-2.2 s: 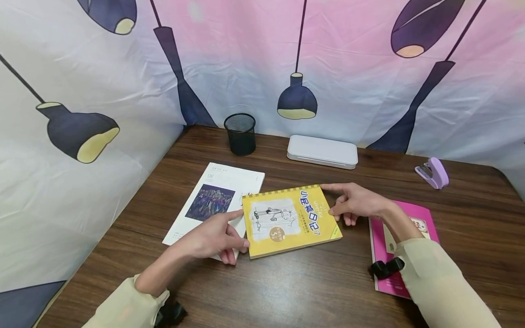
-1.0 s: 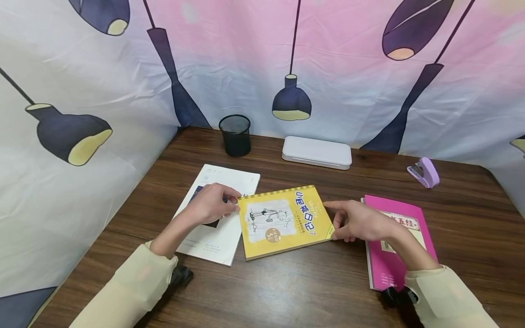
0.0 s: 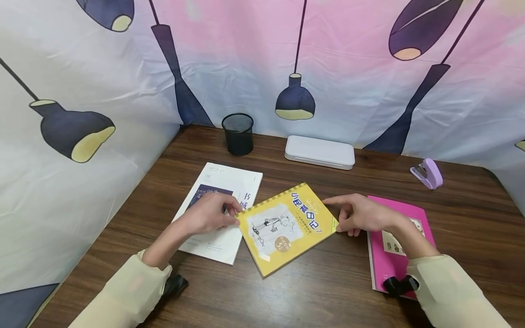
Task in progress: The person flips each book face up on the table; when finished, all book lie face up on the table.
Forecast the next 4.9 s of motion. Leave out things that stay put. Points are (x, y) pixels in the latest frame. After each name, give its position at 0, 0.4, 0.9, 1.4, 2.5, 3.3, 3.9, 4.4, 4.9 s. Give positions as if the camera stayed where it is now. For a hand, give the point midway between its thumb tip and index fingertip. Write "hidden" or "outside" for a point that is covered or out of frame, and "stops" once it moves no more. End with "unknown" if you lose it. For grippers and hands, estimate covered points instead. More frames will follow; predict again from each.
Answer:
yellow cartoon book: (288, 226) (288, 230) (289, 232) (291, 233) (293, 227) (297, 221) stops
left hand: (233, 220) (237, 230) (238, 236) (243, 244) (253, 237) (258, 235) stops
right hand: (323, 216) (327, 218) (328, 215) (327, 209) (324, 197) stops

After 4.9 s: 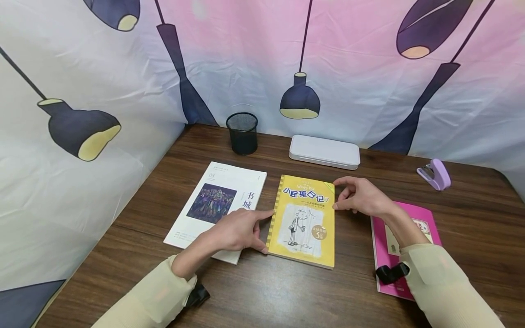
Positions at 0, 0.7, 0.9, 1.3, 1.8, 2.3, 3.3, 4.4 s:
left hand: (265, 232) (265, 231) (265, 231) (278, 226) (330, 242) (368, 256) (376, 266) (370, 272)
right hand: (327, 195) (327, 195) (327, 195) (350, 177) (409, 185) (427, 208) (420, 214) (425, 217)

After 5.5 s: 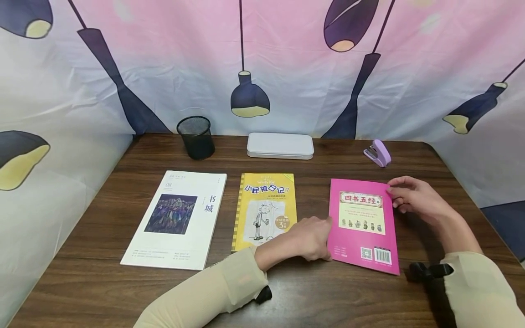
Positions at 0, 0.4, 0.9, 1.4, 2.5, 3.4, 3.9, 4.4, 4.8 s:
pink illustrated book: (362, 223) (364, 225) (368, 227) (365, 221) (369, 203) (362, 194) (360, 195) (357, 197) (352, 198)
left hand: (324, 247) (323, 249) (325, 250) (331, 253) (331, 234) (318, 197) (316, 196) (312, 198) (304, 199)
right hand: (380, 188) (387, 187) (393, 189) (392, 185) (398, 175) (397, 170) (397, 171) (391, 174) (385, 174)

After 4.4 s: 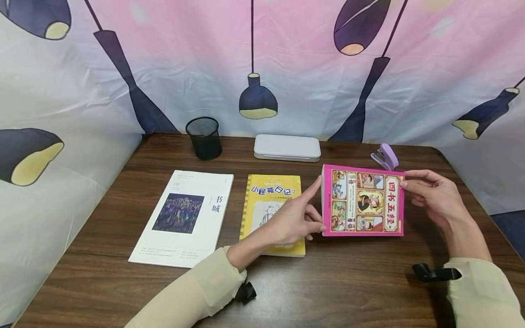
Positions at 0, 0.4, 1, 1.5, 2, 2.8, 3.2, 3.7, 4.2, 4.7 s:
pink illustrated book: (363, 200) (358, 202) (347, 211) (343, 217) (342, 218) (341, 219) stops
left hand: (319, 201) (311, 201) (299, 210) (295, 217) (295, 219) (288, 209) (288, 194) (290, 193) (289, 195) (283, 208)
right hand: (398, 179) (393, 179) (375, 191) (368, 197) (366, 198) (370, 201) (376, 215) (375, 226) (374, 225) (373, 217)

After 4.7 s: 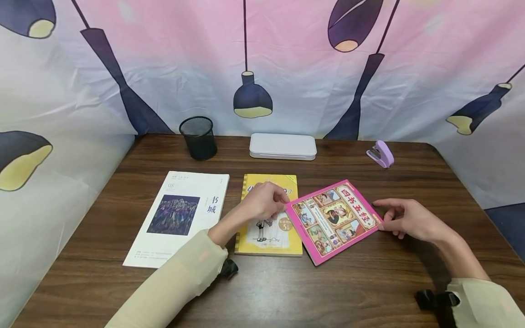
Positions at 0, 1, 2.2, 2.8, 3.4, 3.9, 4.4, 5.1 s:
left hand: (280, 208) (282, 227) (301, 229) (304, 229) (308, 224) (310, 222) (310, 220) (310, 218)
right hand: (370, 215) (370, 209) (369, 200) (364, 201) (361, 200) stops

